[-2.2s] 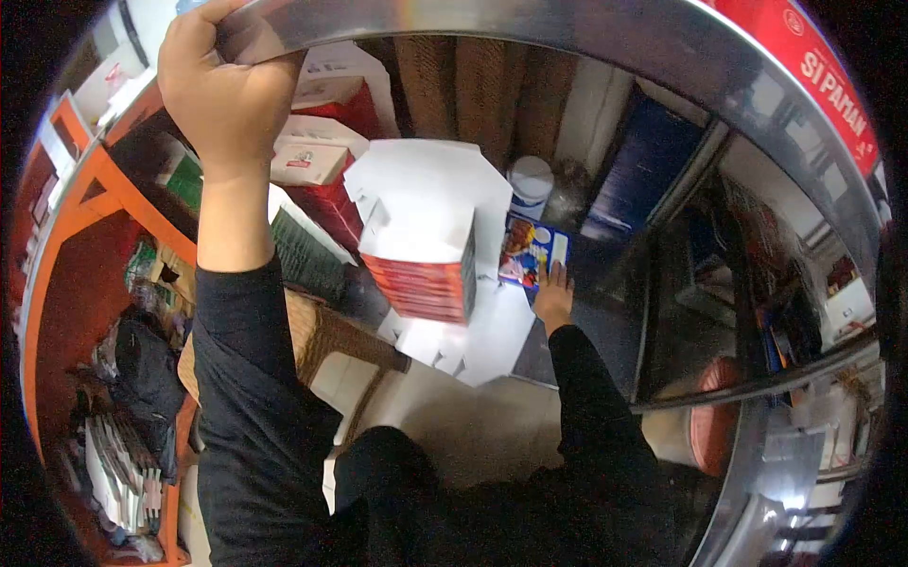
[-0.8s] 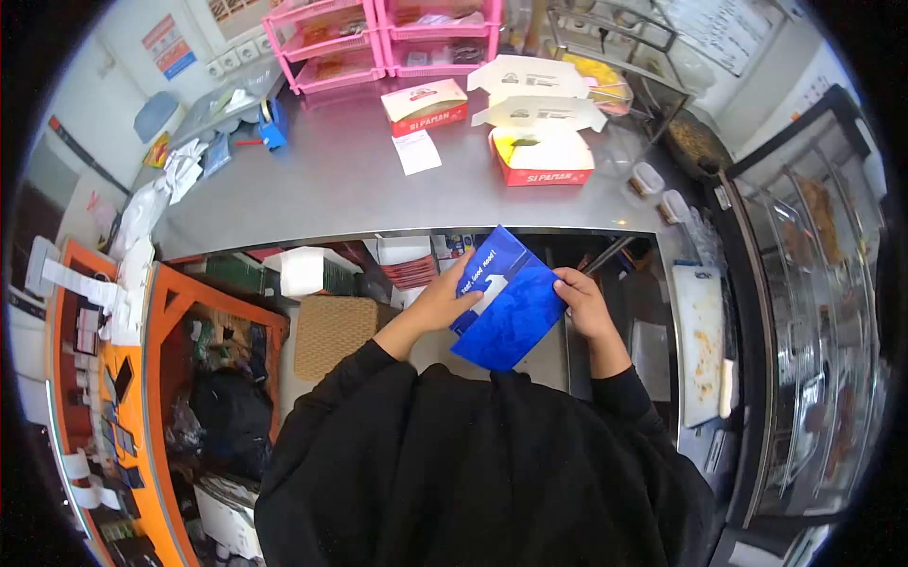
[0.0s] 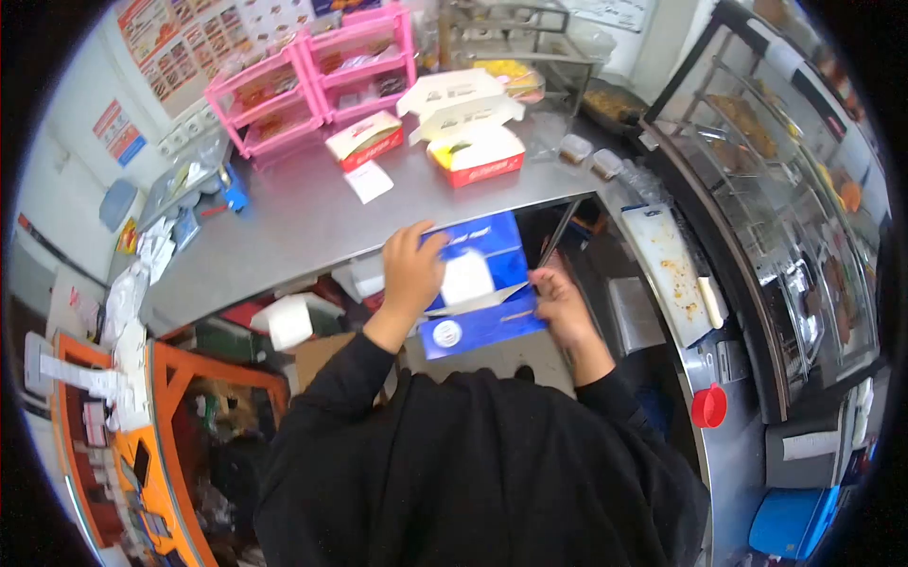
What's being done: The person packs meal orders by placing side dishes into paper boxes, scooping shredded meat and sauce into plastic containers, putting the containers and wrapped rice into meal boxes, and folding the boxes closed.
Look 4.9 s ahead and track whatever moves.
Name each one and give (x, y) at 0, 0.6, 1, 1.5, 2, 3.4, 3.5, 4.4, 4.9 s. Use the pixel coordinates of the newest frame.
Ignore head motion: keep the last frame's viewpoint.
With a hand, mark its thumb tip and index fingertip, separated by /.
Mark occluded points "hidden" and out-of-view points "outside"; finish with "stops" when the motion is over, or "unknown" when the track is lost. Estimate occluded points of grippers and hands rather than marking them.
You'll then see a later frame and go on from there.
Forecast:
blue paper meal box: (475, 283) (465, 304) (505, 307) (599, 368) (669, 410) (767, 428) (770, 403) (551, 300) (358, 214)
white wrapped rice ball: hidden hidden hidden hidden hidden (867, 401) hidden (514, 332) (346, 248)
left hand: (437, 261)/(442, 237) (455, 309)/(452, 302) (492, 322)/(495, 320) (590, 381)/(586, 367) (656, 426)/(648, 399) (757, 433)/(765, 403) (753, 419)/(761, 388) (508, 355)/(493, 321) (349, 257)/(330, 234)
right hand: (533, 311)/(529, 276) (518, 328)/(499, 312) (542, 338)/(540, 323) (627, 380)/(630, 381) (696, 428)/(704, 403) unknown

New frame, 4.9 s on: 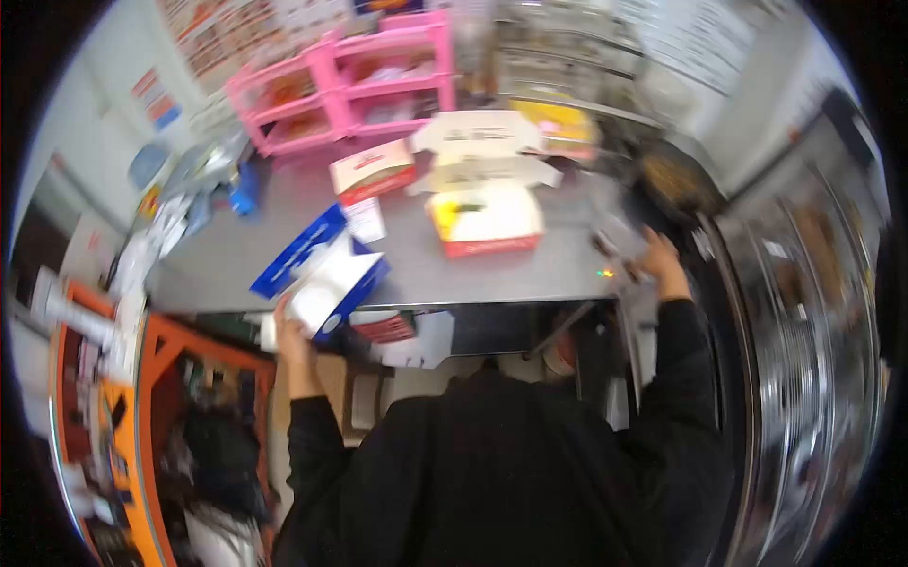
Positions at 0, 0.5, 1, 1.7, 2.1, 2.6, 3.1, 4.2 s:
blue paper meal box: (324, 276) (359, 267) (348, 255) (339, 269) (331, 273) (335, 277) (345, 262) (339, 252)
white wrapped rice ball: (311, 305) (339, 288) (344, 291) (346, 287) (347, 289) (349, 287) (340, 282) (336, 279)
small lidded plastic container: (638, 258) (503, 203) hidden hidden hidden hidden (370, 261) hidden
left hand: (302, 324)/(291, 293) (320, 300)/(318, 276) (321, 305)/(317, 280) (332, 278)/(317, 276) (329, 287)/(313, 282) (331, 287)/(314, 281) (336, 273)/(320, 265) (342, 295)/(332, 277)
right hand: (635, 266)/(647, 229) (503, 229)/(482, 197) (354, 271)/(366, 238) (657, 42)/(656, 46) (652, 111)/(657, 113) (649, 112)/(651, 112) (689, 39)/(682, 34) (345, 257)/(347, 249)

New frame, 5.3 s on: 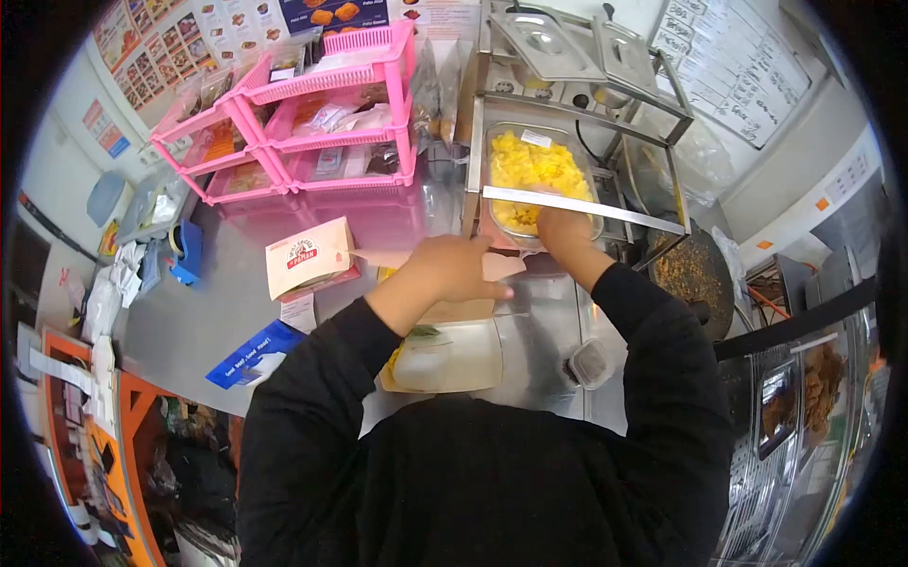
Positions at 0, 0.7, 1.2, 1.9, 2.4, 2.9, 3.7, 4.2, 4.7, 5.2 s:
blue paper meal box: (258, 357) (258, 357) (258, 357) (258, 357) (258, 357) (252, 377) (249, 378) (246, 386) (244, 392) (239, 397)
pink measuring scoop: hidden (545, 220) (542, 222) (529, 222) (556, 264) (290, 400) (258, 381) (251, 378) (264, 384) (372, 380)
portion of yellow scrambled egg: hidden hidden hidden hidden (548, 254) (253, 408) (242, 401) (225, 400) (225, 400) (260, 386)
left hand: (502, 300)/(487, 244) (500, 312)/(505, 247) (501, 299)/(504, 238) (512, 282)/(495, 218) (413, 348)/(414, 295) (239, 389)/(227, 368) (272, 426)/(256, 412) (271, 424)/(254, 412) (271, 423)/(252, 414) (263, 411)/(247, 403)
right hand: (548, 221)/(549, 216) (546, 224)/(553, 223) (541, 217)/(542, 226) (553, 218)/(549, 227) (585, 271)/(580, 282) (315, 400)/(326, 416) (285, 395)/(273, 382) (274, 394)/(271, 381) (285, 396)/(284, 384) (403, 407)/(399, 419)

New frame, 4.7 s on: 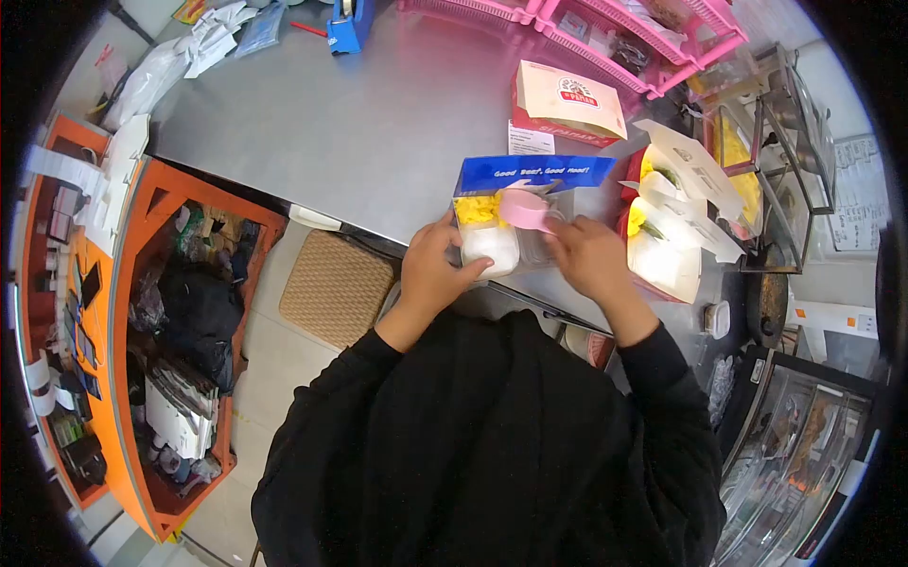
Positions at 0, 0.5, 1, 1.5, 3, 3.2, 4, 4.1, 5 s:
blue paper meal box: (518, 210) (562, 218) (660, 264) (660, 264) (567, 240) (515, 207) (392, 82) (377, 71) (424, 82)
white wrapped rice ball: (490, 251) (486, 253) (472, 244) hidden (501, 243) (459, 220) (380, 125) (367, 119) (393, 121)
small lidded plastic container: (536, 247) (547, 242) hidden hidden hidden (512, 218) (437, 107) (425, 94) (455, 111)
green vegetable garnish: (540, 202) (541, 205) hidden hidden hidden (517, 175) (421, 79) (412, 68) (448, 83)
pink measuring scoop: (522, 210) (705, 265) (735, 198) stops
portion of yellow scrambled egg: (478, 210) (505, 210) (481, 208) hidden (508, 210) (473, 182) (377, 93) (366, 88) (403, 90)
white paper order receipt: hidden hidden hidden hidden hidden hidden (697, 209) (528, 180) (449, 186)
left hand: (484, 263)/(456, 243) (472, 244)/(446, 226) (472, 189)/(471, 185) (580, 181)/(572, 176) (522, 196)/(517, 191) (451, 161)/(454, 160) (344, 88)/(353, 86) (331, 85)/(341, 82) (364, 88)/(362, 80)
right hand: (551, 237)/(551, 221) (714, 298)/(701, 307) (742, 217)/(742, 219) (771, 299)/(767, 298) unknown

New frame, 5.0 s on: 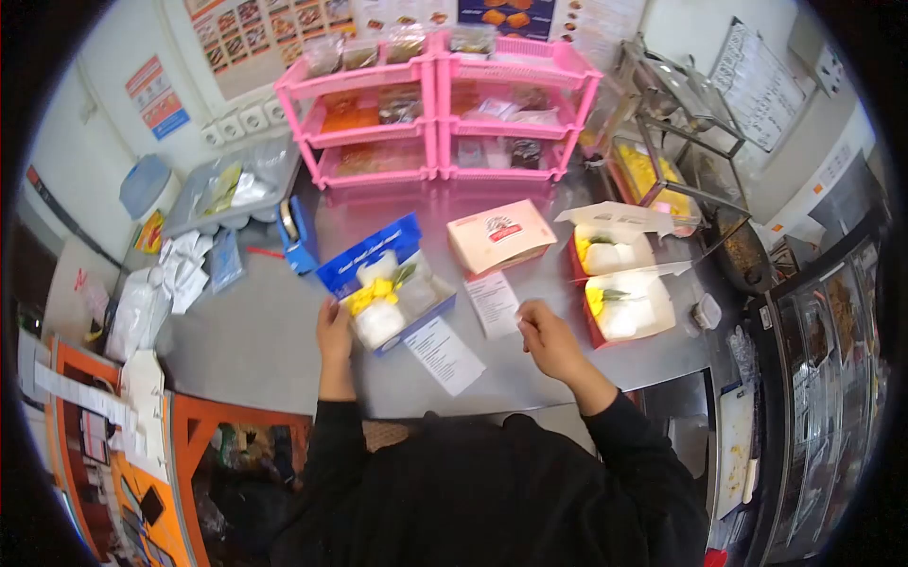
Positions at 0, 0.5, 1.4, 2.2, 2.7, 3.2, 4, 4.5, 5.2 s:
small clear plastic bag: hidden hidden hidden hidden (523, 108) (586, 114) (672, 332) (708, 292) (720, 256)
left hand: (342, 305)/(335, 296) (334, 345)/(331, 344) (333, 346)/(331, 345) (333, 343)/(333, 345) (334, 344)/(334, 346) (355, 324)/(344, 311) (682, 335)/(667, 333) (702, 286)/(692, 286) (721, 279)/(718, 245)
right hand: (522, 327)/(519, 315) (589, 148)/(579, 142) (508, 92)/(509, 80) (513, 119)/(522, 121) (524, 97)/(529, 101) (590, 111)/(590, 104) (677, 319)/(674, 331) (721, 298)/(726, 290) (731, 270)/(725, 263)

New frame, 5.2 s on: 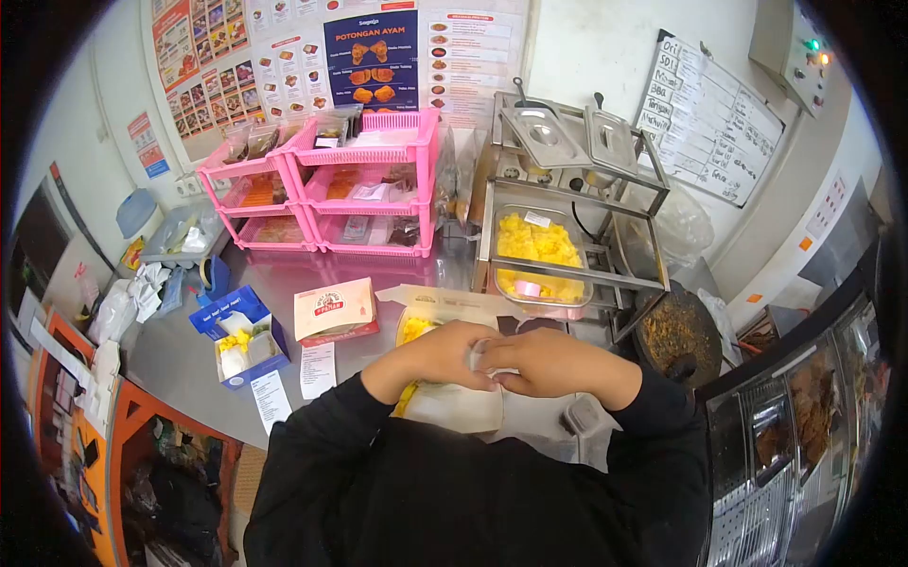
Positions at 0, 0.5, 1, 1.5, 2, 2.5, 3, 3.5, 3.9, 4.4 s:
small clear plastic bag: (491, 359) (368, 374) (347, 388) (310, 423) (288, 434) (274, 419) (270, 406) (273, 410) (278, 410) (261, 404)
steel pan lid: (545, 137) (526, 137) (557, 247) (548, 256) (548, 256) hidden hidden hidden hidden hidden
steel pan of sambal: hidden (539, 125) (539, 125) (535, 123) (514, 113) (316, 408) (297, 404) stops
black ladle: (521, 89) (521, 89) (521, 89) (521, 89) (497, 91) (300, 388) (298, 392) (323, 440) (350, 435) (351, 400)
left hand: (489, 389)/(508, 342) (398, 392)/(387, 332) (377, 410)/(357, 357) (343, 441)/(318, 400) (316, 456)/(292, 414) (281, 427)/(286, 400) (279, 415)/(287, 394) (282, 420)/(289, 398) (285, 417)/(291, 396) (279, 419)/(261, 381)
right hand: (502, 379)/(493, 368) (536, 131)/(543, 124) (561, 248)/(556, 244) (555, 128)/(559, 128) (549, 113)/(549, 110) (340, 417)/(355, 407) (279, 376)/(280, 361) (326, 443)/(323, 436) (376, 431)/(368, 432) (395, 385)/(380, 391)

